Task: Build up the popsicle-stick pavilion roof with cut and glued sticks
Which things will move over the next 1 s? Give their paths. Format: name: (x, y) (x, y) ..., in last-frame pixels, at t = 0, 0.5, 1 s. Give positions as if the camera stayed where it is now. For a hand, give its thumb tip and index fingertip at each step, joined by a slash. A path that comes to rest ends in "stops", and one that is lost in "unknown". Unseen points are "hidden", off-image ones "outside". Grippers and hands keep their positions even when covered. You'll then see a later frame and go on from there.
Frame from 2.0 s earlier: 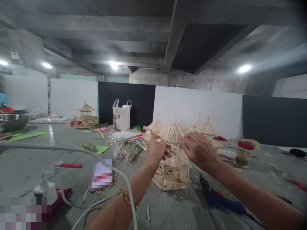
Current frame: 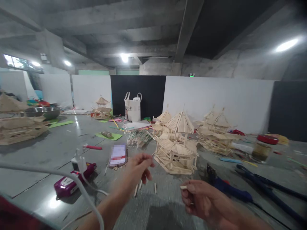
short wooden stick piece: (184, 187) (171, 195) (160, 201)

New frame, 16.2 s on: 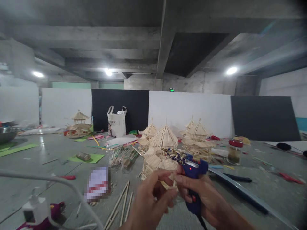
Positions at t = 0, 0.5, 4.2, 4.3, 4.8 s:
short wooden stick piece: (173, 176) (171, 185) hidden hidden hidden
blue hot glue gun: (192, 171) (189, 174) hidden hidden (209, 178)
left hand: (176, 189)/(174, 183) (168, 192)/(169, 190) (162, 145)/(163, 138) stops
right hand: (176, 175)/(176, 177) (172, 179)/(171, 183) unknown

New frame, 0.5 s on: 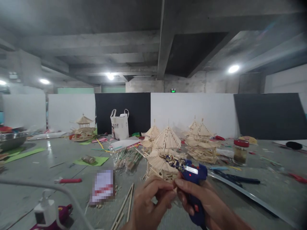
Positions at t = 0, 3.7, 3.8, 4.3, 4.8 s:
blue hot glue gun: (193, 175) hidden hidden (214, 179) (214, 179)
left hand: (173, 194)/(173, 191) (165, 146)/(166, 140) stops

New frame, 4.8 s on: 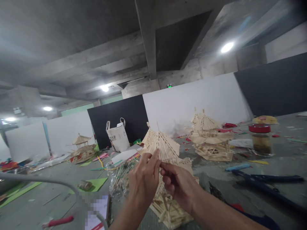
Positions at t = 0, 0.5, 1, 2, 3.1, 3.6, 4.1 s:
left hand: (157, 161)/(158, 150) (155, 164)/(157, 152) (153, 164)/(156, 152) (152, 165)/(159, 156) (157, 153)/(155, 154) stops

